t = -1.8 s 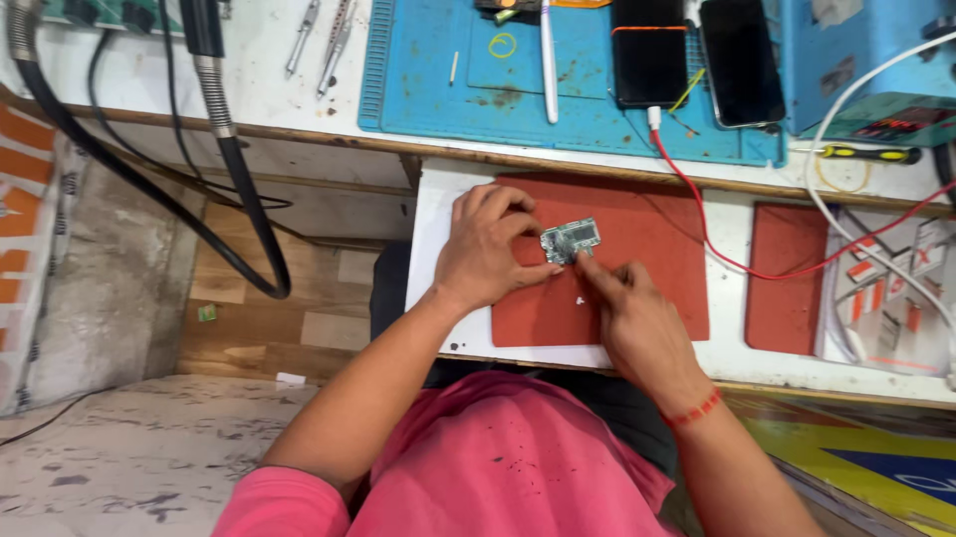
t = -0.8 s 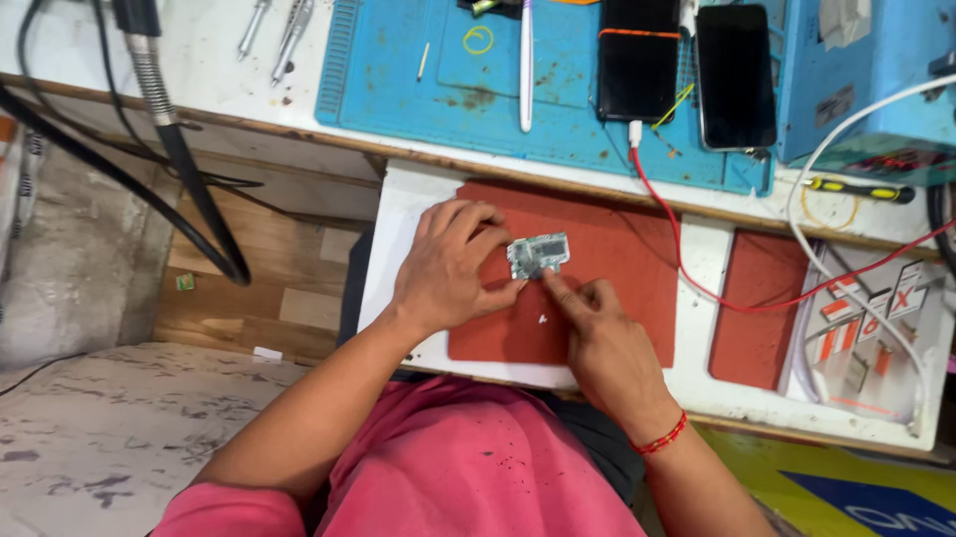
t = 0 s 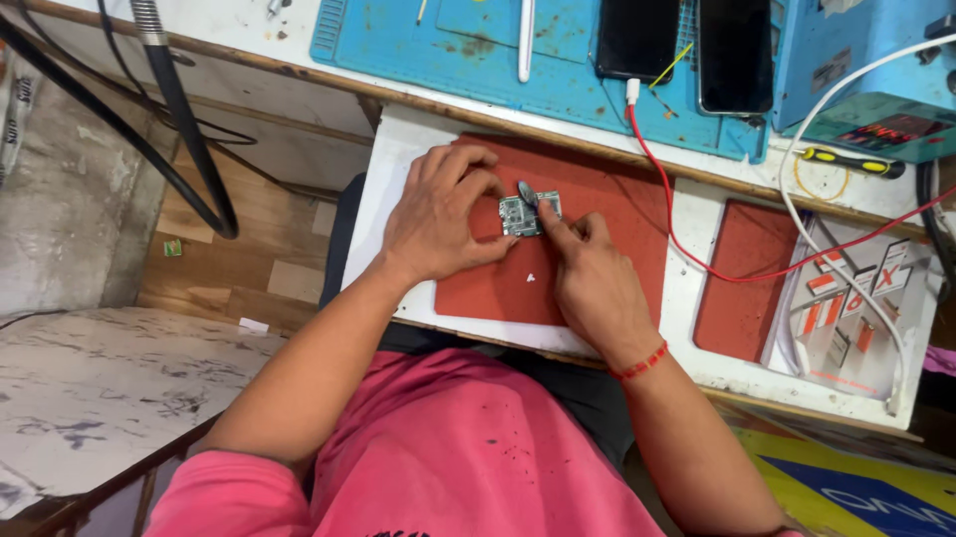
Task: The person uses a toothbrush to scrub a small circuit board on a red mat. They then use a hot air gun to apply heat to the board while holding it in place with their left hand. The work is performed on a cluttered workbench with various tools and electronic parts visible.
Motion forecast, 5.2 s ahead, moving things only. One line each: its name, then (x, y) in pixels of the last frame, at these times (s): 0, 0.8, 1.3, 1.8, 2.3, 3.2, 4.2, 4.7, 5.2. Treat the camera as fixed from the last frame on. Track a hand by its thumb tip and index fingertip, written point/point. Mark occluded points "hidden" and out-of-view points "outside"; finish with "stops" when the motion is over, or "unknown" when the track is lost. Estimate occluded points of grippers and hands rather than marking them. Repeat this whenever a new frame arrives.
purple toothbrush: (544, 210) (553, 220) (543, 226) (549, 227) (570, 238) (541, 256) (536, 243) (549, 233) (563, 211)
right hand: (573, 256)/(546, 209) (570, 270)/(556, 217) (556, 272)/(543, 213) (574, 279)/(552, 220) (582, 283)/(570, 227) (568, 309)/(547, 245) (553, 290)/(535, 236) (560, 279)/(548, 223) (572, 253)/(567, 206)

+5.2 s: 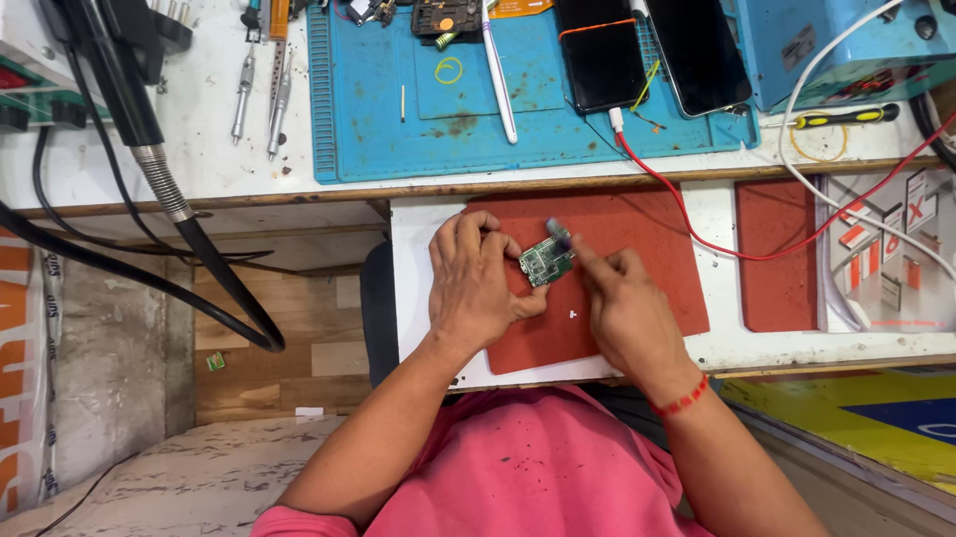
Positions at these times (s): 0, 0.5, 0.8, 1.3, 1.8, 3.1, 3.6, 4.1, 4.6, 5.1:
purple toothbrush: (574, 246) (576, 247) (543, 263) (567, 272) (607, 242) (566, 263) (580, 254) (567, 255) (564, 285) (550, 284)
right hand: (593, 281)/(575, 240) (597, 281)/(578, 241) (581, 304)/(547, 259) (595, 310)/(566, 265) (625, 287)/(597, 243) (590, 291)/(565, 254) (612, 294)/(585, 246) (597, 297)/(568, 252) (604, 327)/(564, 278) (592, 322)/(554, 280)

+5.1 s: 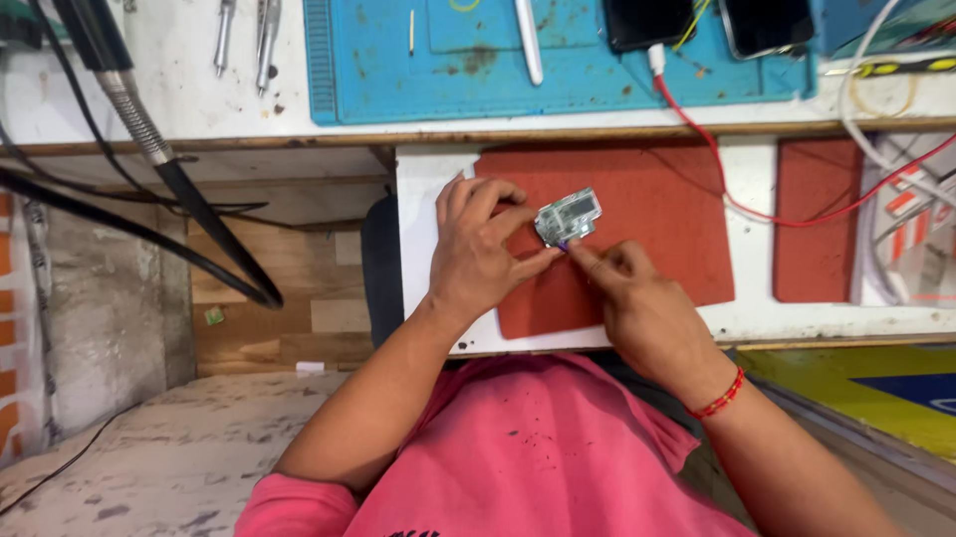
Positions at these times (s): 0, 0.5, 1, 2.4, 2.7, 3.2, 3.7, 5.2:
purple toothbrush: (569, 251) (569, 251) (565, 237) (586, 220) (565, 222) (576, 216) (572, 224) (603, 201)
small green circuit board: (568, 218) (567, 222) (566, 213) (565, 210) (572, 204) (572, 194) (583, 201) (578, 218)
left hand: (553, 253)/(532, 213) (549, 253)/(527, 214) (547, 250)/(526, 214) (548, 242)/(527, 211) (533, 237)/(516, 209) (509, 235)/(508, 203) (541, 237)/(530, 201) (555, 244)/(531, 212)
right hand: (612, 294)/(574, 247) (611, 294)/(567, 249) (606, 278)/(564, 234) (614, 257)/(576, 225) (584, 259)/(563, 207) (594, 245)/(569, 200) (608, 261)/(568, 216) (631, 240)/(610, 202)

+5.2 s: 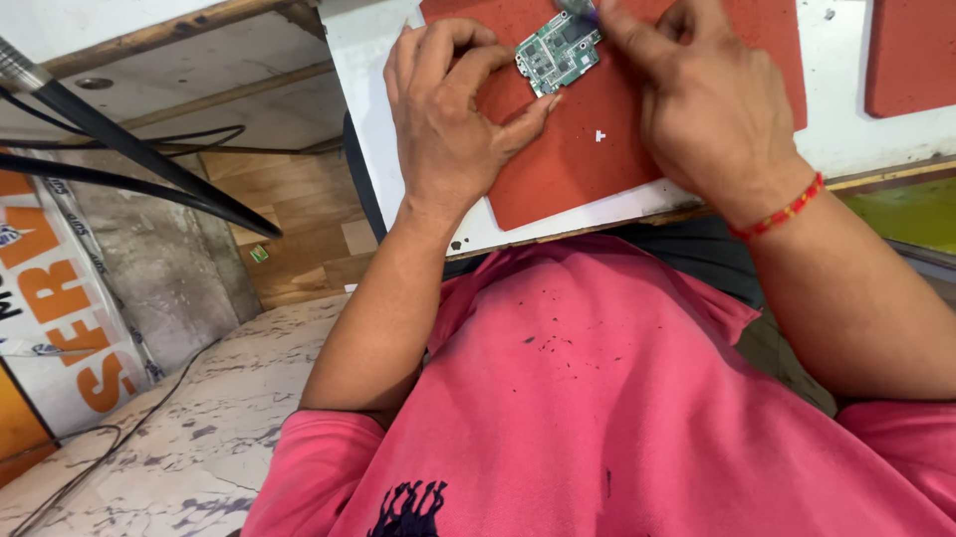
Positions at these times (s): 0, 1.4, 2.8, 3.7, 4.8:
purple toothbrush: (600, 21) (560, 41) outside (627, 125) (627, 125)
small green circuit board: (557, 52) (543, 59) (498, 36) (498, 36) (521, 90)
black hot air gun with hose: hidden hidden outside (396, 157) (334, 150)
left hand: (549, 103)/(505, 65) (544, 107)/(506, 57) (377, 53)/(303, 6) (391, 149)/(371, 104) (372, 112)/(399, 103)
right hand: (650, 70)/(612, 21) (629, 71)/(595, 21) (726, 16)/outside (539, 141)/(537, 39) (595, 82)/(563, 33)

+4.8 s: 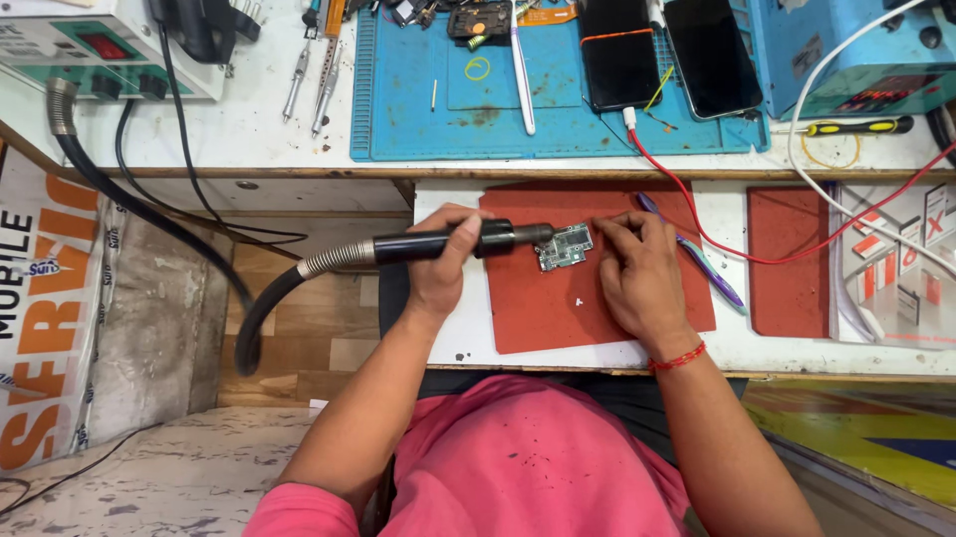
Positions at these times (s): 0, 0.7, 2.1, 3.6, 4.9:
small green circuit board: (563, 246) (555, 247) (546, 233) stops
right hand: (611, 253)/(597, 222) (583, 250)/(565, 223) (574, 238)/(560, 208) (578, 248)/(563, 213) (576, 238)/(562, 208)

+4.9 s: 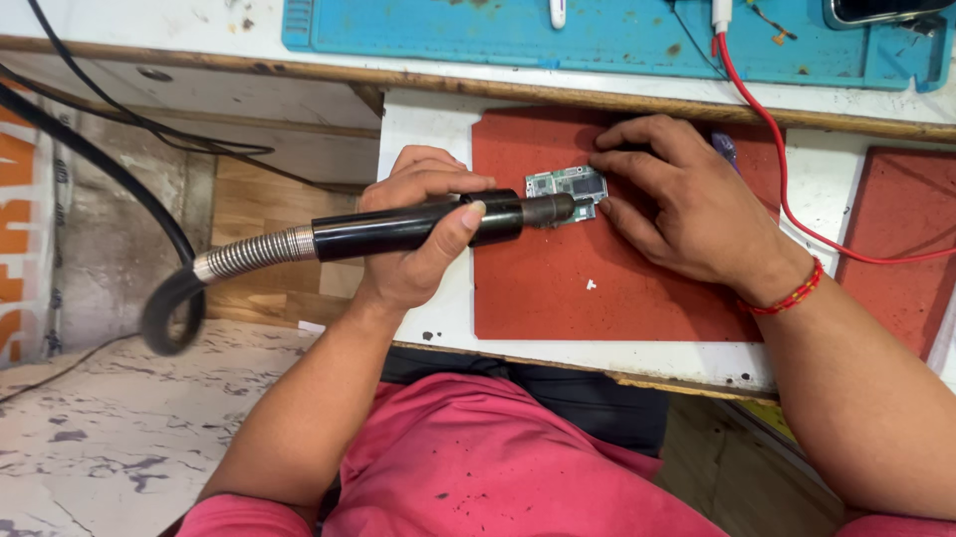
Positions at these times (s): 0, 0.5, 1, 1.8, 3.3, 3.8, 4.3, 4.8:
small green circuit board: (566, 194) (563, 195) (574, 198) (569, 194) (586, 203) (584, 206) (580, 200) (582, 198)
black hot air gun with hose: (433, 224) (423, 230) (426, 215) (433, 232) (418, 222) (404, 245) (406, 243) (415, 246)
left hand: (473, 201)/(475, 178) (465, 207)/(471, 186) (476, 205)/(481, 180) (473, 214)/(480, 187) (449, 197)/(462, 182) (443, 225)/(450, 206) (439, 220)/(447, 199) (449, 225)/(455, 203)
right hand: (607, 207)/(595, 161) (608, 206)/(593, 161) (615, 201)/(594, 153) (608, 208)/(594, 158) (608, 230)/(597, 171) (605, 234)/(600, 177) (611, 231)/(594, 171) (612, 228)/(592, 167)

